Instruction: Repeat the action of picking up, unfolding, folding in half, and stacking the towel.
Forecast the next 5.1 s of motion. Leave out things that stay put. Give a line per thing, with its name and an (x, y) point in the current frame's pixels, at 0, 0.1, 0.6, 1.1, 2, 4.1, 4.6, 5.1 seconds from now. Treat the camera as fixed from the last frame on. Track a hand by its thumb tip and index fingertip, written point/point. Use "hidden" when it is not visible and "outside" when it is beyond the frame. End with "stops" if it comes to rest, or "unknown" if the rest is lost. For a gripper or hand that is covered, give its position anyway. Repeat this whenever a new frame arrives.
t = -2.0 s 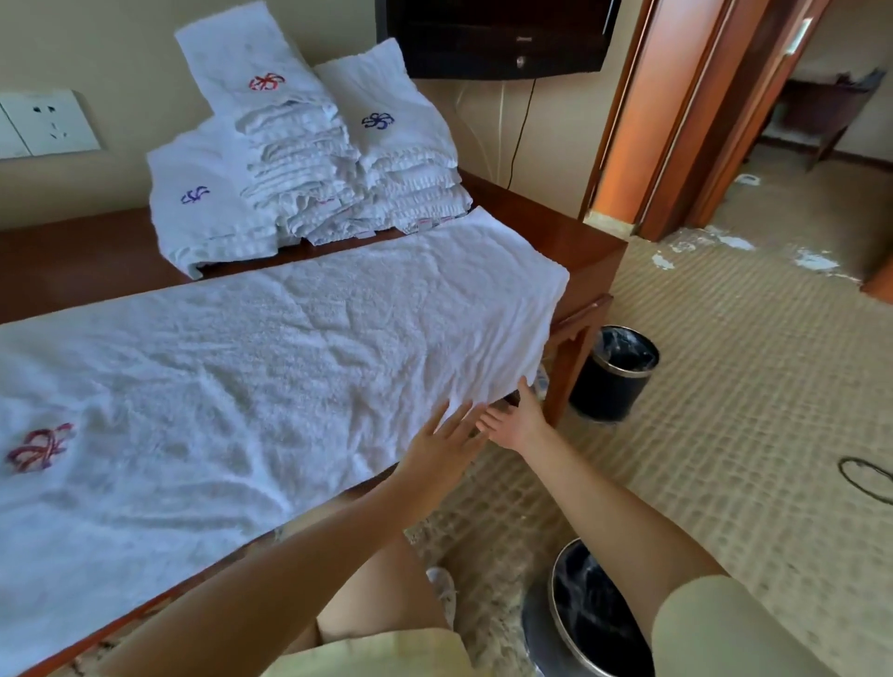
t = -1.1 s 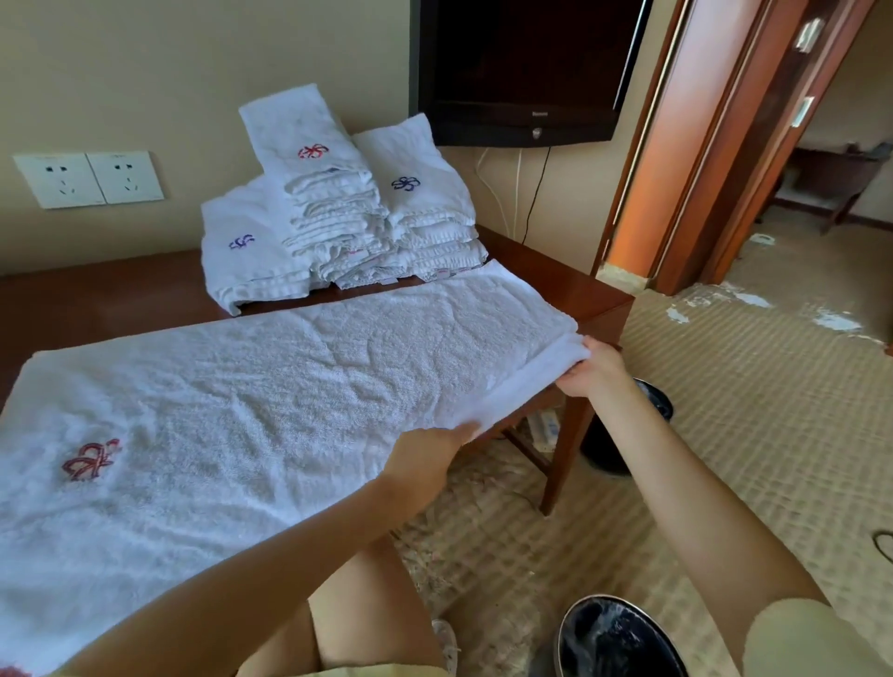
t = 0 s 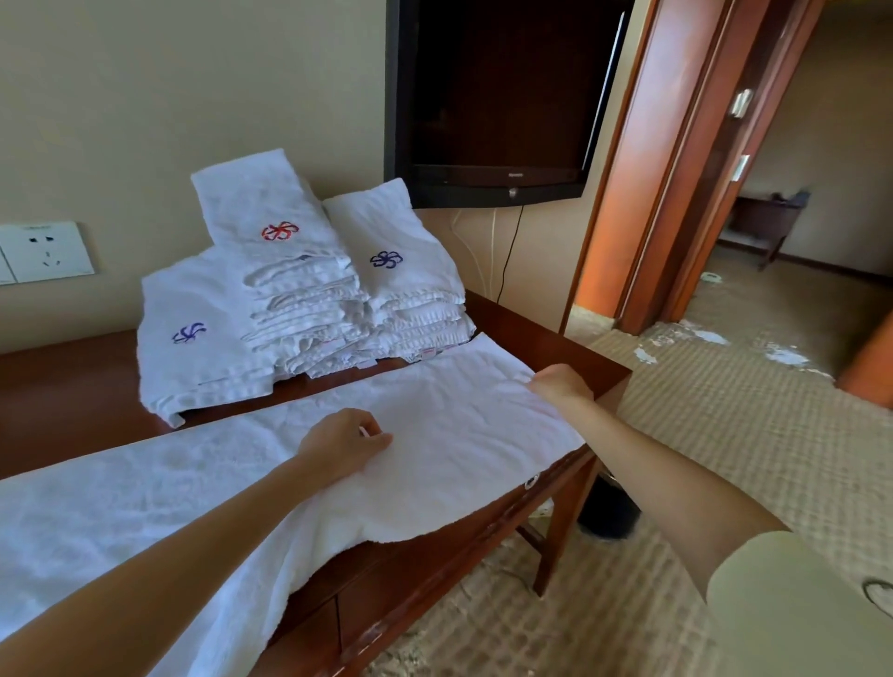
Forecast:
white towel with red flower logo: (314, 496) (316, 494) (350, 486) (289, 500) (335, 510) (324, 501) (329, 488) (332, 489)
left hand: (390, 432)/(378, 444) (392, 431)/(382, 443) (414, 414)/(405, 425) (380, 452)/(373, 437) outside/(78, 651) outside outside outside
right hand: (533, 383)/(540, 389) (524, 387)/(539, 392) (555, 362)/(565, 367) (500, 392)/(493, 376) outside outside outside (53, 633)/(37, 604)

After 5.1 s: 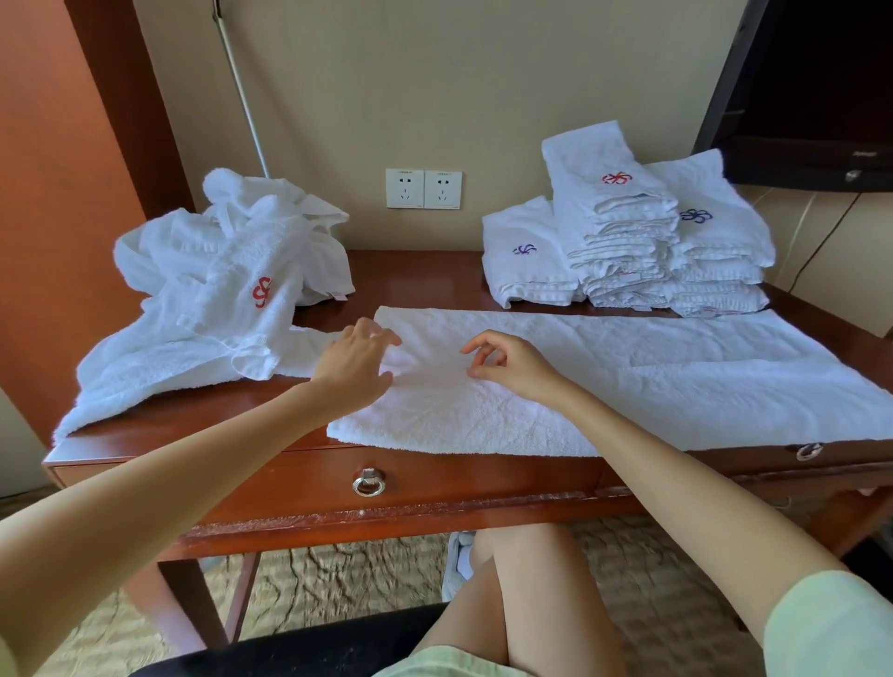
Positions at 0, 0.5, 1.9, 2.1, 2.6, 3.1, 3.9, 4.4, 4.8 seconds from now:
white towel with red flower logo: (607, 381) (611, 391) (595, 380) (582, 375) (619, 393) (609, 403) (548, 402) (638, 413) (652, 410)
left hand: (394, 365)/(398, 334) (463, 384)/(459, 351) (395, 306)/(398, 304) (390, 300)/(392, 298) (372, 396)/(385, 390) (345, 433)/(367, 426) (726, 422)/(713, 376) (725, 339)/(738, 355) (698, 305)/(712, 317)
right hand: (468, 374)/(464, 357) (568, 379)/(574, 374) (484, 318)/(492, 310) (510, 311)/(519, 307) (541, 400)/(541, 399) (526, 430)/(521, 419) (735, 395)/(747, 377) (811, 365)/(825, 333) (774, 360)/(804, 339)

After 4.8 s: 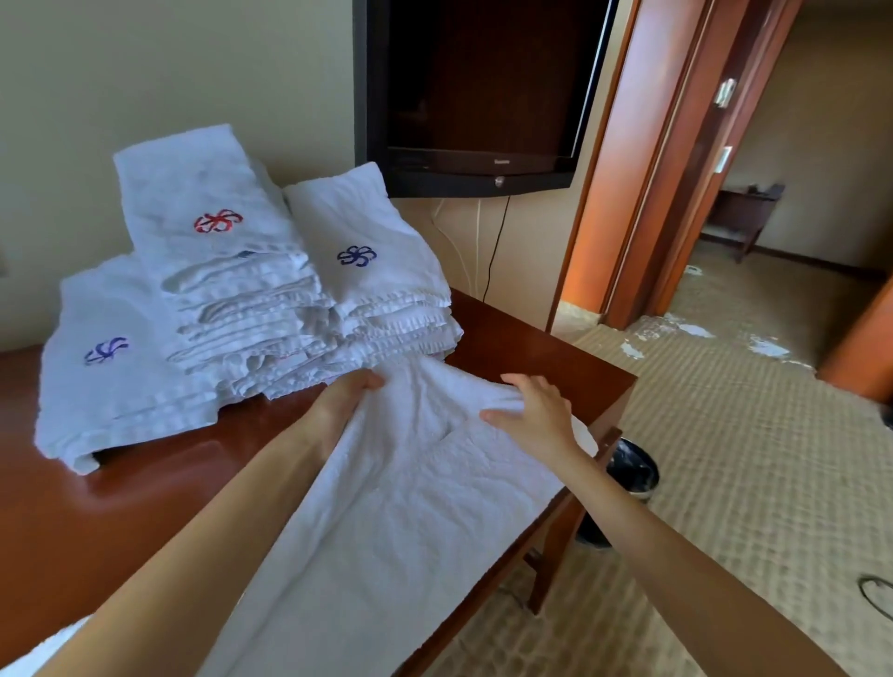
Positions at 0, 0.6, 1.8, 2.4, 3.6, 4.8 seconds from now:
white towel with red flower logo: (370, 544) (383, 546) (328, 548) (321, 557) outside outside
left hand: (383, 384)/(404, 392) (443, 393)/(443, 380) (521, 488)/(557, 438) (527, 530)/(540, 457) outside unknown
right hand: (481, 412)/(500, 376) (525, 389)/(520, 386) (566, 421)/(541, 399) (573, 436)/(571, 453) outside outside/(62, 629)

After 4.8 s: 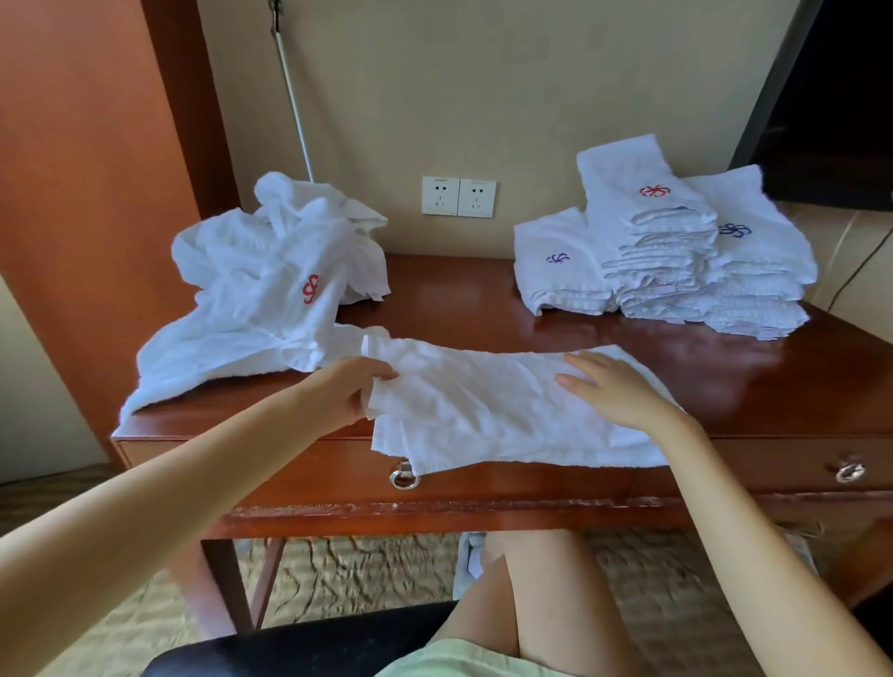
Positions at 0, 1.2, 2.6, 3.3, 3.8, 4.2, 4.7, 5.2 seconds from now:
white towel with red flower logo: (516, 405) (502, 398) (596, 283) (634, 172) (635, 164) stops
white towel with red stitched logo: (237, 356) (237, 356) (237, 356) (237, 356) (237, 356) (237, 356) (237, 356) (261, 360)
left hand: (398, 381)/(398, 372) (589, 313)/(576, 318) (599, 324)/(603, 317) (631, 190)/(631, 201) (599, 191)/(578, 194) (482, 288)/(480, 282) (318, 372)/(336, 345) (333, 377)/(330, 326)
right hand: (560, 377)/(563, 354) (609, 265)/(609, 269) (615, 192)/(609, 203) (640, 167)/(647, 175) (675, 156)/(706, 139) (596, 189)/(591, 173) (372, 333)/(361, 322) (387, 342)/(373, 339)

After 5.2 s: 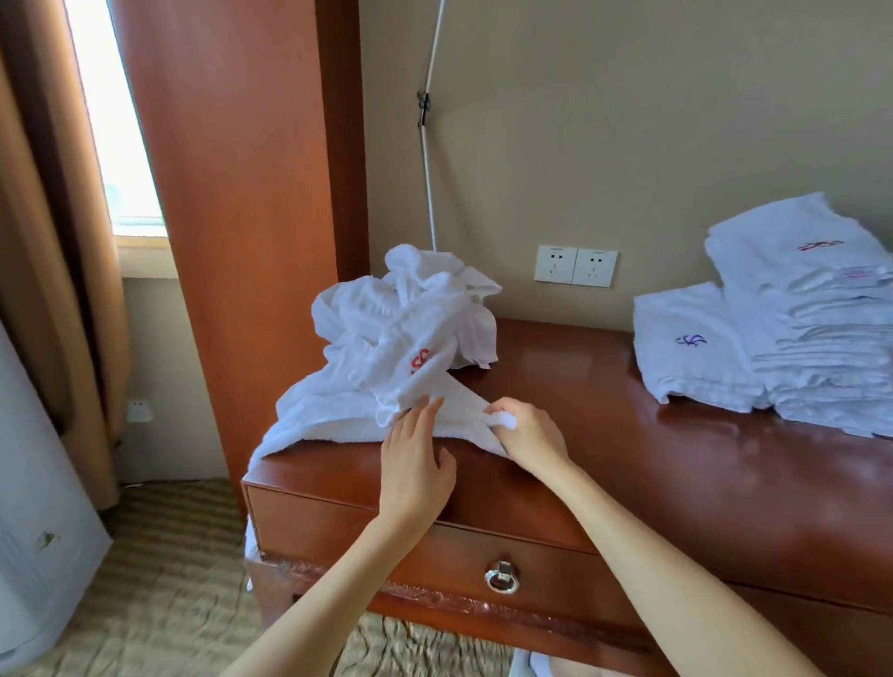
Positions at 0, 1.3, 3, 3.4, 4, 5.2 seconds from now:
white towel with red stitched logo: (370, 416) (614, 405) (754, 486) (739, 497) (747, 508) (763, 539)
left hand: (438, 451)/(440, 398) (540, 321)/(544, 332) unknown
right hand: (494, 418)/(480, 413) (697, 479)/(692, 451) outside outside outside outside

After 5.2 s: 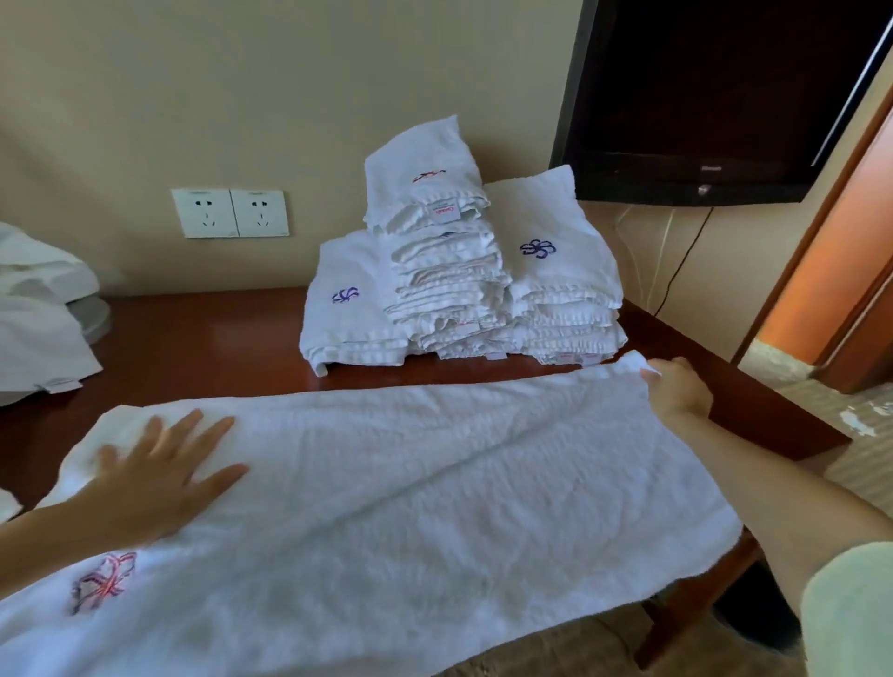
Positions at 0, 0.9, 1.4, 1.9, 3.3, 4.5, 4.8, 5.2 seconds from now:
white towel with red stitched logo: (384, 516) (368, 540) (368, 540) (348, 521) (402, 522) (369, 531) (353, 536) (352, 537)
left hand: (228, 500)/(225, 443) (186, 434)/(174, 392) (302, 461)/(326, 423) outside/(574, 630) (516, 444)/(545, 453) (201, 557)/(238, 532) outside/(20, 650) outside
right hand: (651, 369)/(650, 376) (572, 387)/(605, 380) (619, 439)/(641, 442) (682, 558)/(657, 578) (725, 398)/(731, 379) (318, 491)/(347, 456) (186, 535)/(194, 514) (144, 570)/(138, 560)

